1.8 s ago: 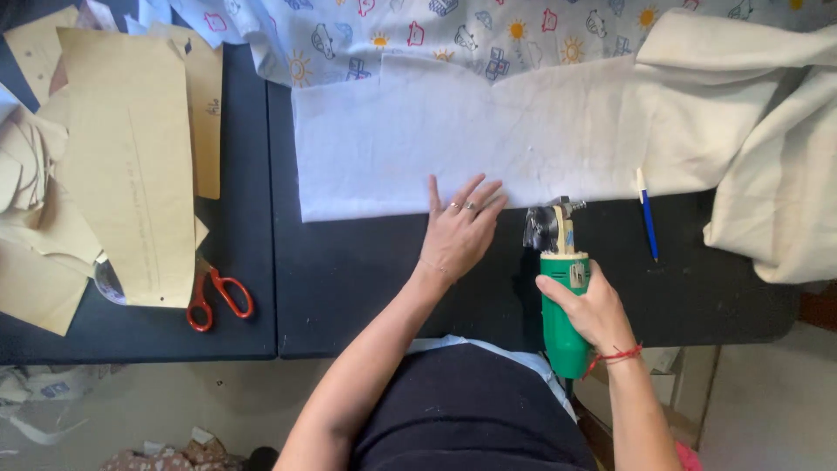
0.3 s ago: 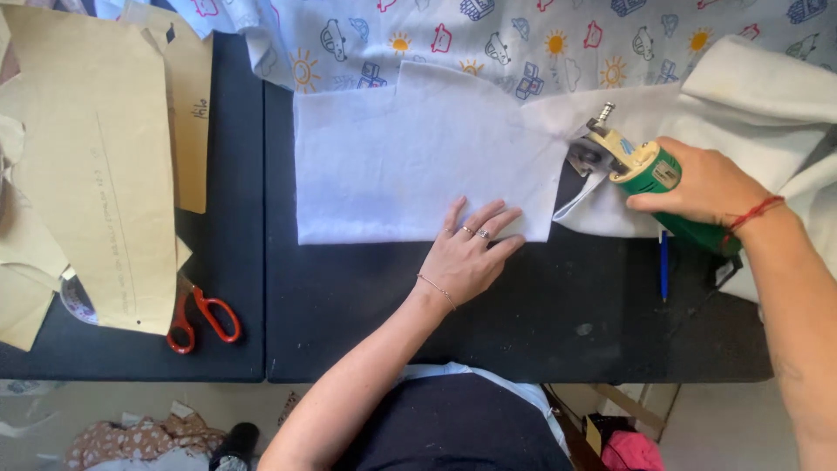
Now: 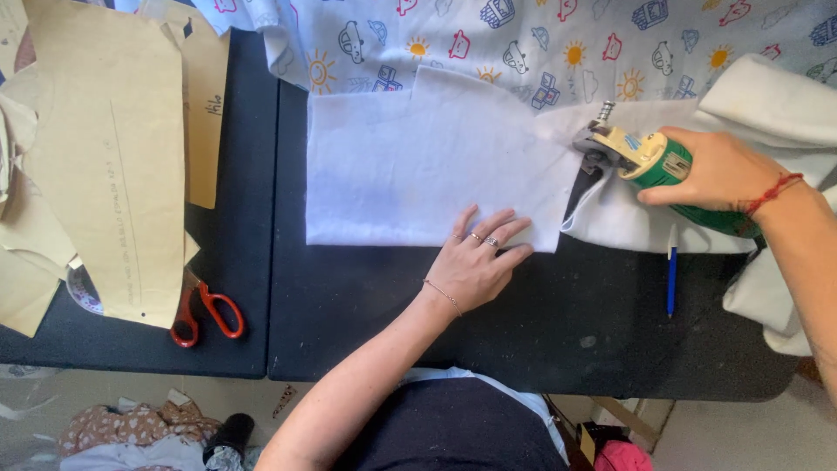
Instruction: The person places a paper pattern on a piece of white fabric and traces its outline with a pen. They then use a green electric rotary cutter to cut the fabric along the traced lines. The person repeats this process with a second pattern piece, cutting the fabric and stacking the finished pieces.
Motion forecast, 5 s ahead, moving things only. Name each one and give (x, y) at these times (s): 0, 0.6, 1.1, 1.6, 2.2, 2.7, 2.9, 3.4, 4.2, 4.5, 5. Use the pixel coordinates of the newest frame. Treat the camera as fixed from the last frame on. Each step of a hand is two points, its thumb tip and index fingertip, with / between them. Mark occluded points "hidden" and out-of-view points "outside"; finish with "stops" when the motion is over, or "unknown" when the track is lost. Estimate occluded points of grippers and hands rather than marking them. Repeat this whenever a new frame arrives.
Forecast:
green electric rotary cutter: (658, 167) (589, 130) (544, 119) (548, 51) (486, 65) (407, 88) (371, 94) (454, 145) (625, 256) (610, 251) (567, 242)
left hand: (508, 252)/(524, 250) (510, 253)/(523, 250) (513, 244)/(521, 241) (460, 179)/(469, 155) (452, 180)/(456, 156) (455, 180)/(460, 156) (466, 184)/(470, 153) (433, 218)/(410, 169) (413, 271)/(418, 249) stops
right hand: (639, 201)/(646, 159) (571, 168)/(578, 131) (504, 144)/(540, 110) (566, 94)/(539, 40) (514, 103)/(473, 42) (434, 128)/(428, 76) (394, 139)/(375, 76) (466, 200)/(450, 140) (635, 295)/(627, 247) (619, 290)/(613, 244) (566, 282)/(570, 231)

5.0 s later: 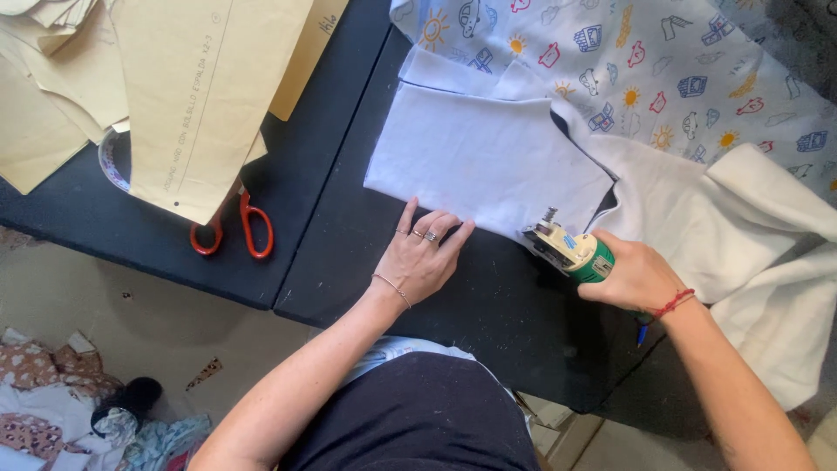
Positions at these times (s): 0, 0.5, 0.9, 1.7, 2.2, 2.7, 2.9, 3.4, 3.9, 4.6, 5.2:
green electric rotary cutter: (585, 258) (534, 227) (492, 204) (442, 190) (383, 240) (402, 174) (407, 190) (549, 352) (621, 282) (651, 305) (596, 332)
blue pen with white cap: (643, 331) (643, 331) (643, 331) (643, 331) (643, 331) (643, 331) (643, 331) (643, 331) (643, 331) (643, 331) (660, 301)
white fabric scrap strip: hidden hidden hidden (379, 178) (366, 183) (360, 182) (341, 193) (448, 147) (515, 108) (451, 156) (446, 135)
left hand: (457, 246)/(472, 223) (455, 246)/(468, 224) (455, 246)/(467, 230) (363, 163)/(357, 167) (363, 165)/(349, 159) (351, 183)/(340, 173) (331, 202)/(321, 194) (531, 136)/(538, 124) (599, 160)/(593, 143) (514, 110)/(503, 95) (449, 86)/(451, 67)
right hand: (577, 291)/(588, 250) (522, 263)/(540, 220) (479, 240)/(500, 195) (418, 228)/(454, 191) (338, 209)/(388, 222) (354, 136)/(409, 162) (365, 187)/(407, 182) (535, 345)/(546, 342) (613, 268)/(623, 273) (631, 298)/(669, 301) (643, 318)/(660, 324)

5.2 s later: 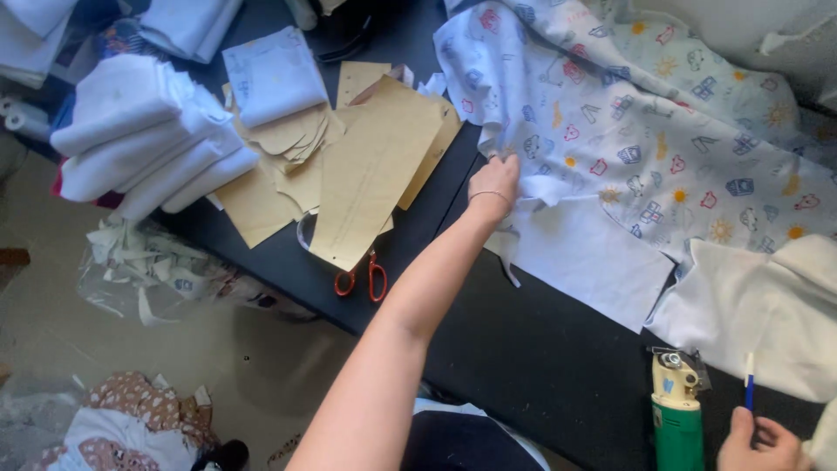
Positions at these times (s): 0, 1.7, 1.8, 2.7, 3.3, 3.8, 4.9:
blue pen with white cap: (749, 390) (536, 319) (480, 287) (407, 268) outside hidden outside
large tan paper pattern: (369, 167) (369, 167) (369, 167) (369, 186) outside outside hidden
left hand: (509, 181)/(511, 169) (181, 239)/(172, 230) (171, 239)/(164, 238) (324, 281)/(340, 284) (409, 446)/(415, 452) outside (366, 390)/(367, 382)
right hand: (731, 408)/(754, 417) (537, 297)/(526, 293) (486, 266)/(471, 279) (387, 243)/(395, 240) outside outside outside/(511, 470)

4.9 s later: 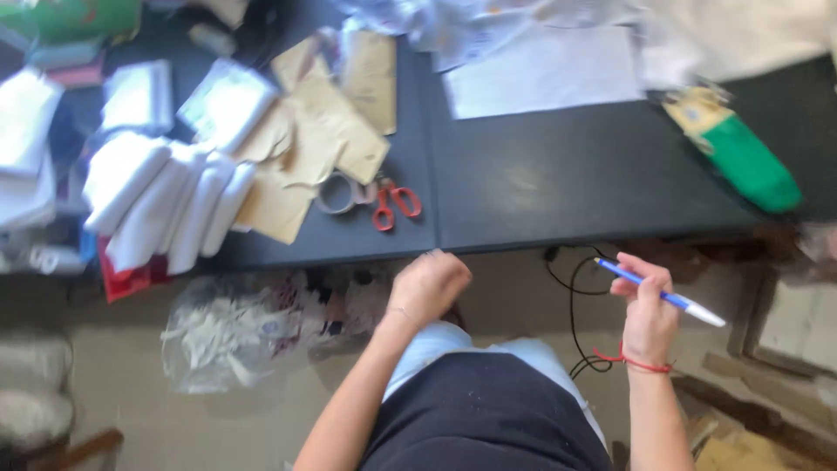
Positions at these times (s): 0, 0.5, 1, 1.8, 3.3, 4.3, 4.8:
blue pen with white cap: (658, 292) (513, 178) (523, 109) (531, 97) (536, 101) (518, 166) (627, 53)
roll of masking tape: (336, 194) (366, 212) (445, 200) (451, 191) (450, 188) (431, 153) (353, 157)
left hand: (463, 280)/(461, 274) (354, 209)/(356, 214) (435, 201)/(429, 221) (448, 192)/(443, 215) (454, 196)/(447, 217) (456, 146)/(456, 141) (355, 142)/(341, 126)
right hand: (661, 276)/(628, 264) (444, 187)/(452, 177) (448, 133)/(465, 163) (449, 133)/(469, 159) (452, 135)/(478, 161) (469, 133)/(469, 143) (599, 61)/(603, 57)

